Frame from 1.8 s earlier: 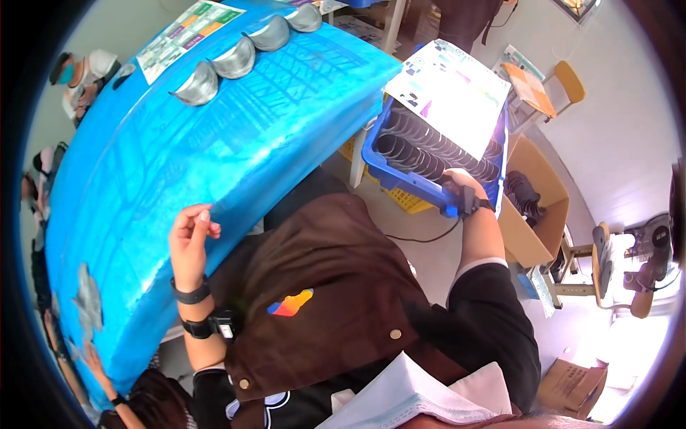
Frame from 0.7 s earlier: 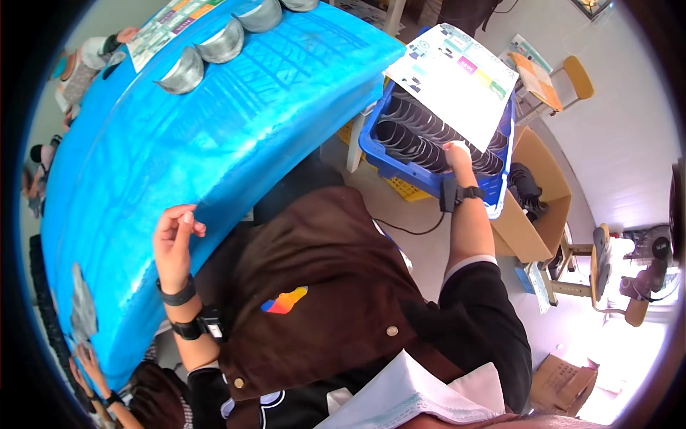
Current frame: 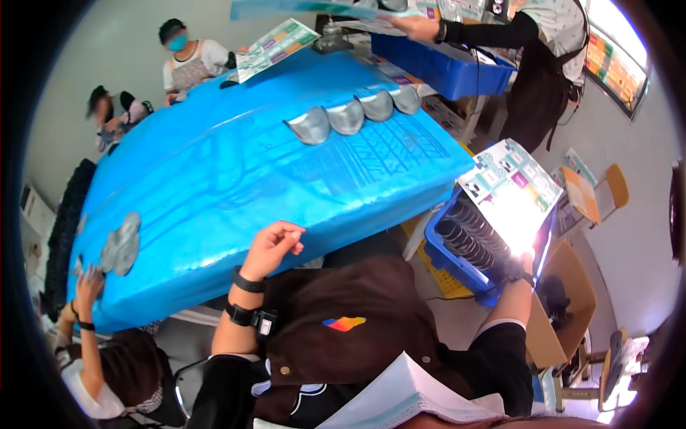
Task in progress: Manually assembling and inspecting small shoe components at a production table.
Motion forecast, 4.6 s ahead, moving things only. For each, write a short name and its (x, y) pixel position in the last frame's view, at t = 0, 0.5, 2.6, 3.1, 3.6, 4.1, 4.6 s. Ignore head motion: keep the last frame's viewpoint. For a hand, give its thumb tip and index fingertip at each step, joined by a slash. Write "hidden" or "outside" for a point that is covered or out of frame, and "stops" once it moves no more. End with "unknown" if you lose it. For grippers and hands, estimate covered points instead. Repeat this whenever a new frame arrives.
colorful printed sheet: (512, 195) (509, 177) (486, 84) (447, 49) hidden hidden hidden
right hand: (514, 240)/(512, 249) (516, 206)/(515, 205) (517, 147)/(521, 137) (449, 149)/(437, 142) (368, 194)/(364, 189) (376, 182)/(373, 178) (384, 177)/(382, 173)

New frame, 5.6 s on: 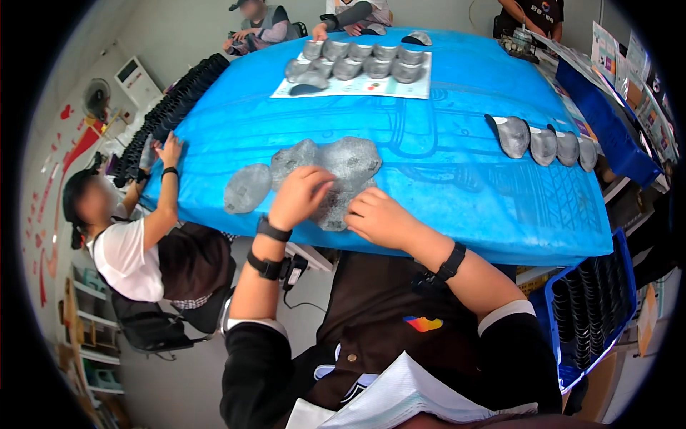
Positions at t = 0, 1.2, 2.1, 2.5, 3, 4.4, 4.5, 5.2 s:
gray and black flat shoe lining piece: (336, 206) (354, 212) (437, 262) (406, 234) (405, 233) (518, 249) (516, 248) (504, 257)
gray and black flat shoe lining piece: (352, 161) (306, 147) (359, 165) (377, 182) (337, 186) stops
gray and black flat shoe lining piece: (293, 162) (308, 187) stops
gray and black flat shoe lining piece: (248, 188) (266, 204) (266, 204) (266, 204) (265, 202) (256, 186) stops
left hand: (328, 182)/(328, 174) (293, 127)/(290, 130) (349, 167)/(334, 139) (352, 167)/(348, 151) (259, 177)/(258, 180) (372, 170)/(371, 130) (410, 206)/(416, 156) (475, 280)/(484, 267)
right hand: (352, 225)/(350, 216) (380, 224)/(379, 220) (446, 257)/(448, 251) (389, 191)/(391, 190) (393, 190)/(395, 187) (560, 235)/(563, 234) (560, 236)/(563, 235) (527, 242)/(530, 233)

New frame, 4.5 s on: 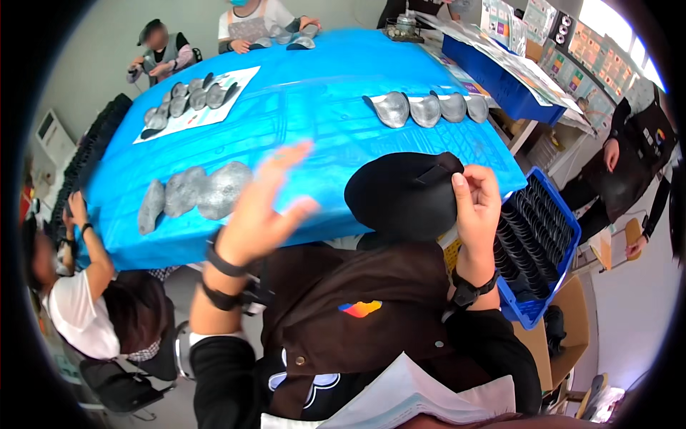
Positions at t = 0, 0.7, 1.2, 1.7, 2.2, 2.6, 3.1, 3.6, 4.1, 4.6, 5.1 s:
gray and black flat shoe lining piece: (404, 196) (393, 209) (370, 195) (350, 200) (345, 189) (363, 204) (362, 242) (352, 230) (361, 242) (361, 239) (365, 238)
left hand: (287, 189)/(279, 141) (381, 243)/(380, 226) (357, 212)/(341, 197) (333, 200)/(324, 203) (336, 204)/(330, 201) (347, 231)/(334, 202) (341, 235)/(341, 227) (317, 228)/(312, 222) (326, 237)/(325, 229) (326, 239)/(328, 212) (330, 233)/(333, 220)
right hand: (453, 174)/(455, 172) (420, 191)/(422, 183) (391, 207)/(401, 176) (418, 190)/(448, 171) (365, 230)/(358, 221) (398, 218)/(396, 212) (391, 245)/(407, 174) (394, 227)/(386, 202) (394, 232)/(393, 216) (408, 220)/(407, 213) (413, 219)/(415, 212)

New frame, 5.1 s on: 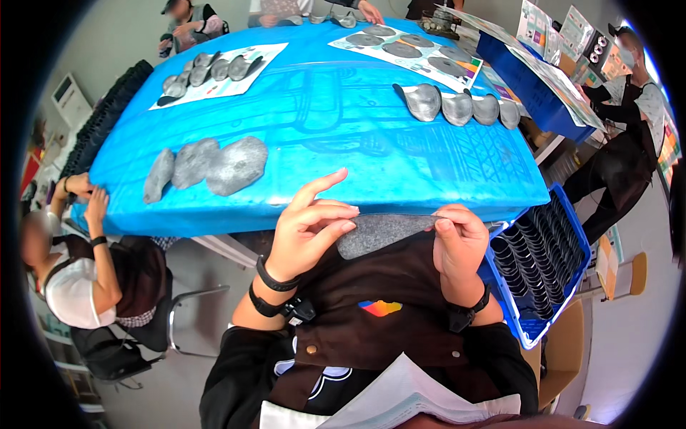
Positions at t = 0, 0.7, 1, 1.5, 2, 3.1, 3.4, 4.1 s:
gray and black flat shoe lining piece: (383, 233) (350, 202) (369, 240) (378, 223) (521, 177) (377, 150) (370, 168) (355, 174)
curved gray heel piece with white tabs: (421, 103) (421, 103) (421, 103) (421, 103) (421, 103) (358, 187) (360, 176) (360, 176)
left hand: (346, 222)/(352, 208) (322, 194)/(325, 190) (357, 224)/(362, 216) (350, 221)/(356, 214) (398, 99)/(392, 101) (337, 136)/(352, 135) (318, 198)/(329, 139) (328, 207)/(323, 165)
right hand: (436, 219)/(440, 212) (458, 216)/(483, 165) (390, 233)/(388, 216) (403, 226)/(399, 220) (539, 201)/(543, 198) (425, 141)/(427, 137) (410, 152)/(412, 147) (394, 167)/(395, 159)

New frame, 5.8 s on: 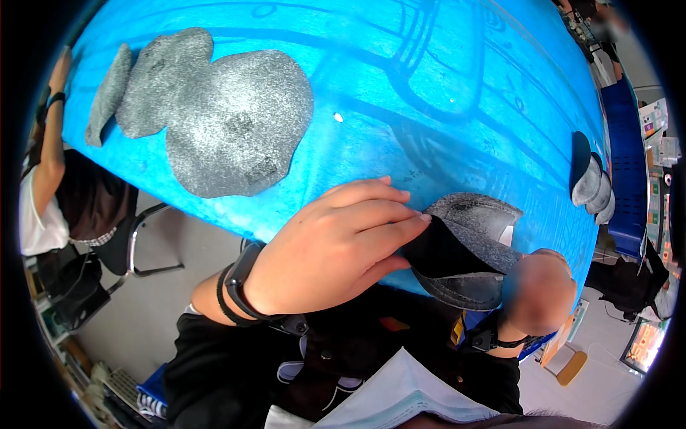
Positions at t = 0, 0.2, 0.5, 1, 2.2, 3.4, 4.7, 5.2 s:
gray and black flat shoe lining piece: (456, 247) (455, 246) (453, 245) (463, 238) (474, 247) (473, 239) (473, 243) (427, 250)
curved gray heel piece with white tabs: (466, 249) (466, 249) (466, 249) (466, 249) (466, 249) (466, 249) (469, 240) (436, 243)
right hand: (506, 273)/(521, 272) (505, 272)/(520, 271) (497, 271)/(514, 267) (496, 264)/(511, 262) (481, 262)/(496, 240) (507, 241)/(509, 236) (506, 235)/(509, 238) (563, 220)/(580, 210)

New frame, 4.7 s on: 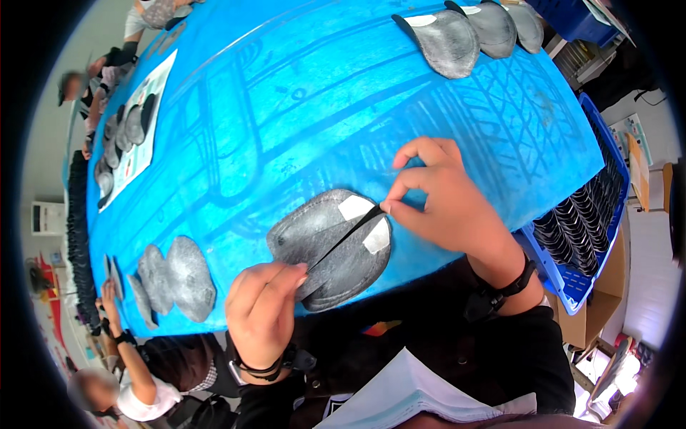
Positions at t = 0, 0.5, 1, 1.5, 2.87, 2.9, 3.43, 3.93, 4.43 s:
gray and black flat shoe lining piece: (341, 247) (274, 291) (308, 333) (341, 368) (388, 407) (388, 408) (388, 420) (392, 419) (384, 417)
curved gray heel piece with white tabs: (331, 250) (276, 283) (249, 371) (342, 372) outside outside outside outside (400, 427)
left hand: (293, 275)/(294, 264) (223, 301)/(222, 282) (213, 362)/(224, 336) (320, 377)/(307, 382) (349, 398)/(356, 391) (349, 399)/(358, 393) (350, 408)/(373, 412) (351, 399)/(374, 407) (348, 395)/(351, 402)
right hand: (402, 195)/(406, 195) (421, 131)/(439, 91) (420, 352)/(423, 341) (382, 352)/(358, 317) (421, 378)/(397, 378) (422, 380)/(397, 382) (420, 396)/(393, 402) (418, 399)/(400, 405) (384, 410)/(378, 410)

